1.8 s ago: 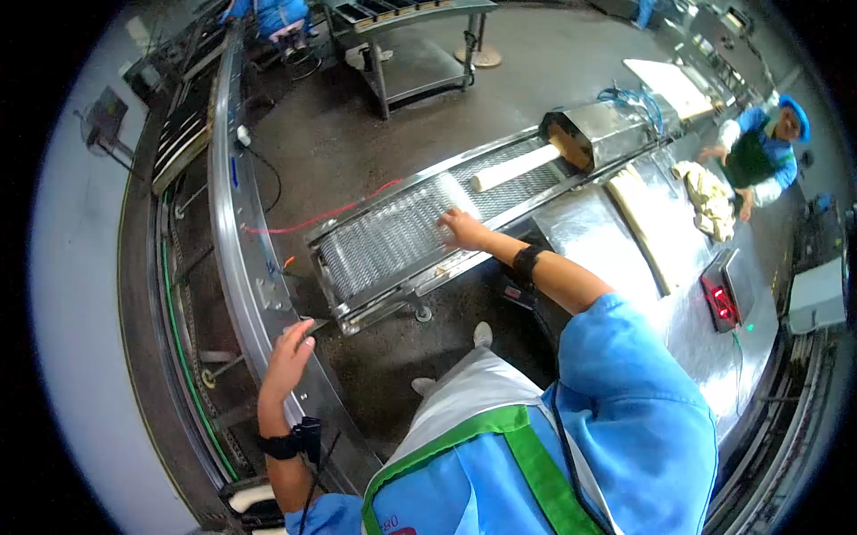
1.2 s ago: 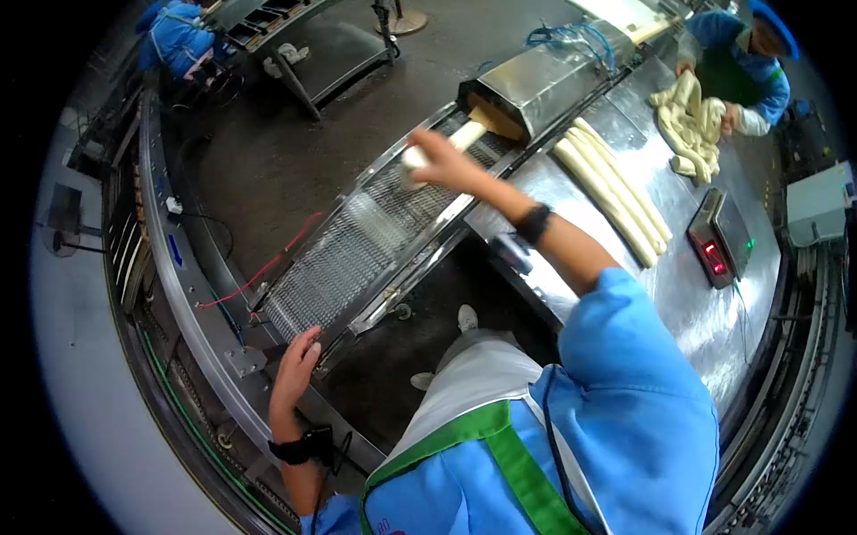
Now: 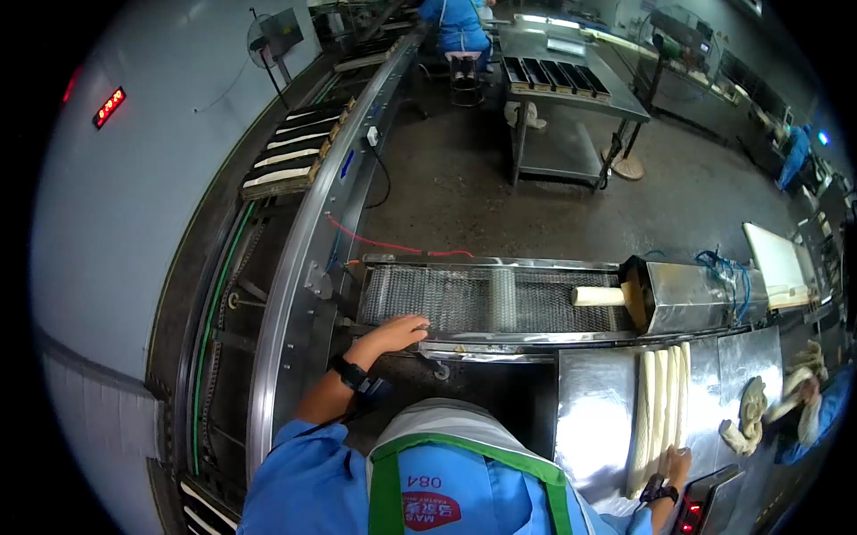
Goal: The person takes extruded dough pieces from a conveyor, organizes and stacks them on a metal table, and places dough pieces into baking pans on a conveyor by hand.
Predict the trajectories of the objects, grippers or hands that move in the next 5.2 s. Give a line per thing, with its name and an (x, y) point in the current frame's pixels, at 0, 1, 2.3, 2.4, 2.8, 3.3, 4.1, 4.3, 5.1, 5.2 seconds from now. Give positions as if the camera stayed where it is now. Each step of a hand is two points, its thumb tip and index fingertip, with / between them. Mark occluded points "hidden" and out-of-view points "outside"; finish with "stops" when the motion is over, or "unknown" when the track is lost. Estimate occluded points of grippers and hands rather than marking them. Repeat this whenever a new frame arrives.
long dough log: (645, 417) (651, 359) (653, 383) (653, 383) (653, 383) (653, 383) (633, 384) stops
long dough log: (599, 296) (602, 261) (752, 356) (730, 366) (720, 377) (705, 351) (696, 368) stops
long dough log: hidden hidden (707, 273) (707, 273) (707, 273) (632, 254) (594, 262) (648, 297) (636, 382) (637, 383)
left hand: (425, 335)/(426, 325) (530, 262)/(544, 237) (750, 296)/(748, 305) (733, 302)/(729, 309) (584, 262)/(584, 266) (549, 272)/(550, 257) (548, 257)/(546, 259) (635, 308)/(639, 306) (621, 358)/(635, 335) (624, 353)/(636, 333)
right hand: (672, 446)/(681, 445) (647, 410)/(658, 403) (735, 416)/(751, 408) (723, 414)/(735, 404) (714, 377)/(722, 375) (701, 346)/(707, 343) (640, 366)/(656, 357) (667, 341)/(647, 334) (639, 433)/(652, 426) (638, 433)/(653, 427)

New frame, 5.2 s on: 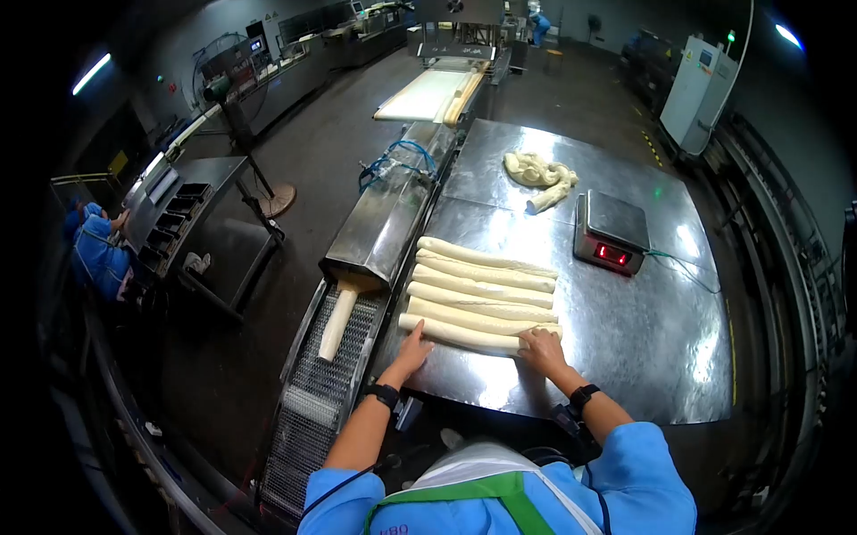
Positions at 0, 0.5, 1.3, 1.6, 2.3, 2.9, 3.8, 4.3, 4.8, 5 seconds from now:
long dough log: (337, 324) (331, 345) (321, 375) (316, 399) (313, 511) hidden hidden hidden hidden hidden
long dough log: hidden hidden hidden hidden (386, 349) (386, 349) (335, 411) hidden outside outside
left hand: (432, 345)/(420, 322) (320, 389)/(306, 377) (313, 437)/(293, 429) (306, 454)/(291, 445) (314, 513)/(318, 502) unknown
right hand: (521, 355)/(522, 337) (516, 363)/(507, 339) (516, 361)/(504, 340) (525, 378)/(511, 354) (533, 380)/(531, 366) (440, 351)/(411, 334) (335, 402)/(317, 395) unknown

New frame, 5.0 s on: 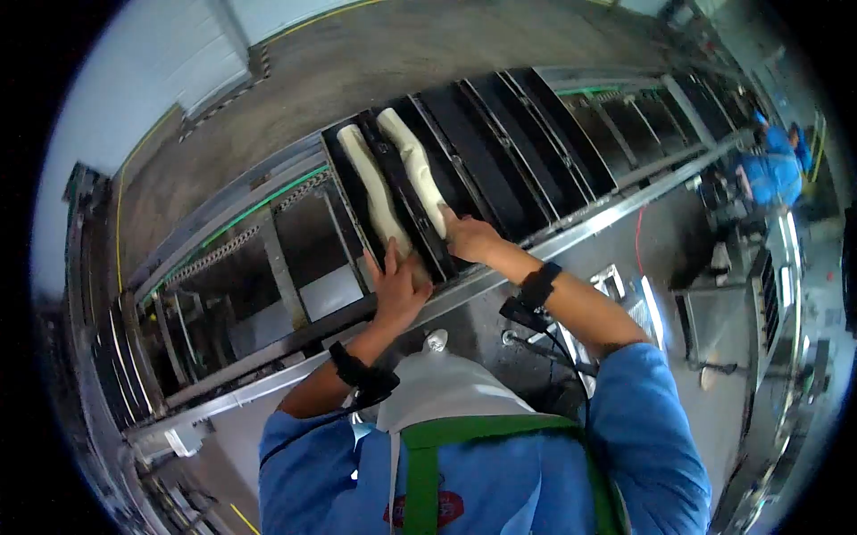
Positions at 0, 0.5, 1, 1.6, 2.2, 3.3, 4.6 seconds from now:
long dough log: (617, 503) (617, 503) (617, 503) (564, 478) (587, 498) (608, 157) (608, 157)
long dough log: hidden hidden (583, 454) (558, 467) (583, 489) (507, 155) (429, 201)
long dough log: (376, 194) (535, 167) (385, 231) stops
long dough log: (418, 171) (480, 118) (499, 96) (499, 96) (499, 96) (420, 231) (448, 178)
long dough log: hidden (694, 403) (694, 403) (653, 387) (640, 243) (398, 149) (398, 149)
left hand: (428, 284)/(416, 257) (436, 164)/(433, 147) (592, 209)/(613, 194) (605, 350)/(602, 341) (622, 167)/(611, 154) (429, 225)/(431, 206) (444, 280)/(447, 276)
right hand: (449, 244)/(449, 212) (505, 172)/(508, 153) (542, 483)/(563, 487) (498, 494)/(522, 497) (546, 511)/(554, 506) (578, 194)/(590, 185) (549, 283)/(541, 267)

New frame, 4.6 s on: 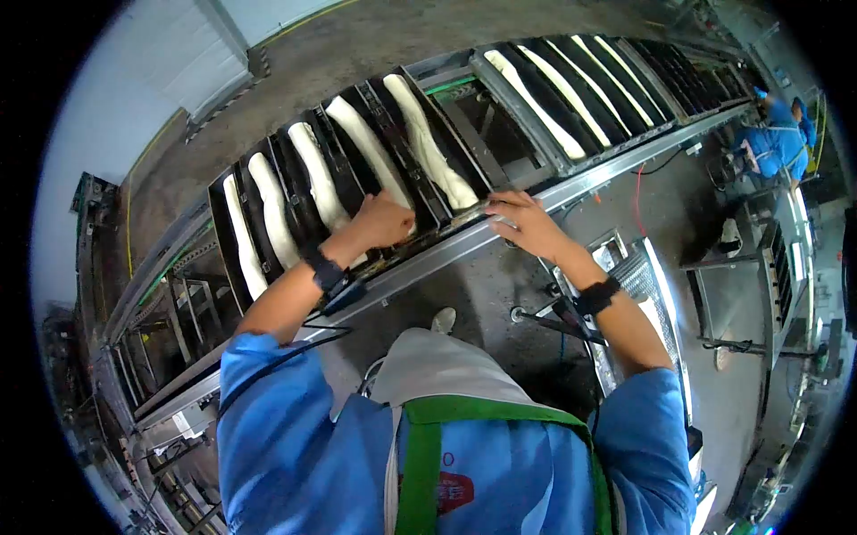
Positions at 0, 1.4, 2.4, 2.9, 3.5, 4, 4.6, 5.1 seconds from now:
long dough log: (371, 151) (406, 85) stops
long dough log: hidden (756, 257) (620, 348) (591, 109) (411, 131) stops
long dough log: hidden (718, 350) (638, 335) (614, 93) (449, 131) stops
long dough log: hidden hidden (677, 429) (677, 429) (677, 429) (677, 429) (668, 368) (785, 299)
long dough log: (565, 491) (565, 491) hidden hidden hidden (613, 483) (567, 490) (635, 482)
long dough log: (570, 498) (570, 498) hidden hidden hidden (624, 492) (577, 500) (651, 484)
left hand: (399, 228)/(405, 225) (619, 223)/(642, 193) (585, 294)/(610, 293) (518, 47)/(525, 44) (436, 93)/(431, 99) (641, 228)/(662, 218) (618, 341)/(622, 328) (648, 176)/(648, 167)
right hand: (496, 226)/(489, 211) (724, 239)/(752, 243) (627, 397)/(637, 382) (631, 187)/(646, 159) (602, 299)/(606, 293) (590, 483)/(603, 489) (512, 503)/(534, 514) (648, 492)/(653, 480)

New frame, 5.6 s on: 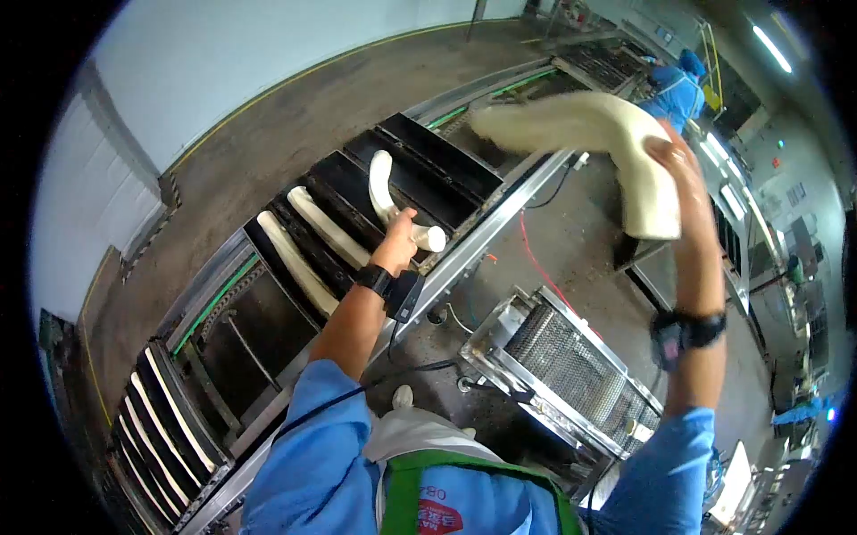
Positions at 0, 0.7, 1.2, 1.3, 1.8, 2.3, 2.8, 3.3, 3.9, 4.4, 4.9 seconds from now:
long dough log: (392, 207) (382, 256) (361, 251) (362, 249) (301, 274) (279, 263) hidden hidden hidden hidden hidden
long dough log: (603, 131) (393, 217) (393, 217) (393, 217) (393, 217) (393, 217) hidden hidden hidden hidden hidden
long dough log: (616, 115) (418, 186) (431, 191) (409, 196) (409, 196) (409, 196) hidden hidden hidden hidden hidden
long dough log: (643, 433) hidden hidden hidden hidden hidden (666, 334) (624, 480) (637, 490) (638, 503) (638, 503)
long dough log: hidden hidden hidden hidden hidden hidden (635, 337) (635, 337) (659, 393) (625, 501) (638, 490)
long dough log: hidden hidden hidden hidden hidden hidden hidden hidden (739, 448) (739, 448) (712, 413)
left hand: (413, 216)/(408, 207) (370, 208)/(362, 193) (336, 226)/(322, 212) (347, 252)/(334, 240) (283, 258)/(265, 242) (284, 304)/(281, 278) (369, 165)/(372, 156) (609, 309)/(626, 293) (668, 425)/(668, 423) (642, 443)/(645, 432) (643, 390)/(663, 377)
right hand: (660, 140)/(651, 124) (459, 223)/(455, 219) (463, 228)/(453, 221) (473, 233)/(461, 224) (576, 322)/(579, 298) (563, 305)/(560, 285) (709, 330)/(715, 326) (601, 520)/(601, 520) (608, 532)/outside (609, 520)/(627, 519) (643, 481)/(652, 473)

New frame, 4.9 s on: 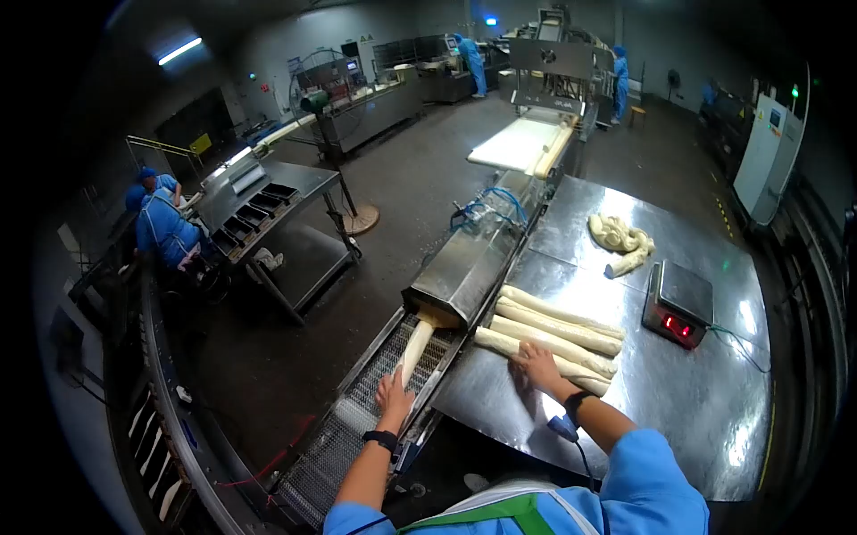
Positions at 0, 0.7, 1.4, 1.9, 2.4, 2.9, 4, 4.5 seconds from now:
long dough log: (538, 361) (548, 382) (548, 382) (532, 359) (542, 353) (541, 363) (578, 374) (540, 434)
long dough log: (412, 352) (478, 409) (535, 424) (515, 378) (537, 365) (537, 373) (563, 406) (519, 488)
long dough log: hidden hidden (431, 351) (431, 351) (431, 351) (410, 354) outside outside
left hand: (411, 394)/(397, 369) (518, 441)/(521, 427) (432, 482)/(429, 477) (433, 436)/(433, 431) (419, 377)/(408, 355) (392, 390)/(387, 366) (313, 526)/(313, 513) outside
right hand: (524, 367)/(515, 356) (537, 376)/(526, 379) (591, 418)/(589, 398) (571, 402)/(569, 384) (569, 393)/(566, 376) (569, 417)/(569, 393) (613, 418)/(612, 392) (554, 455)/(552, 437)

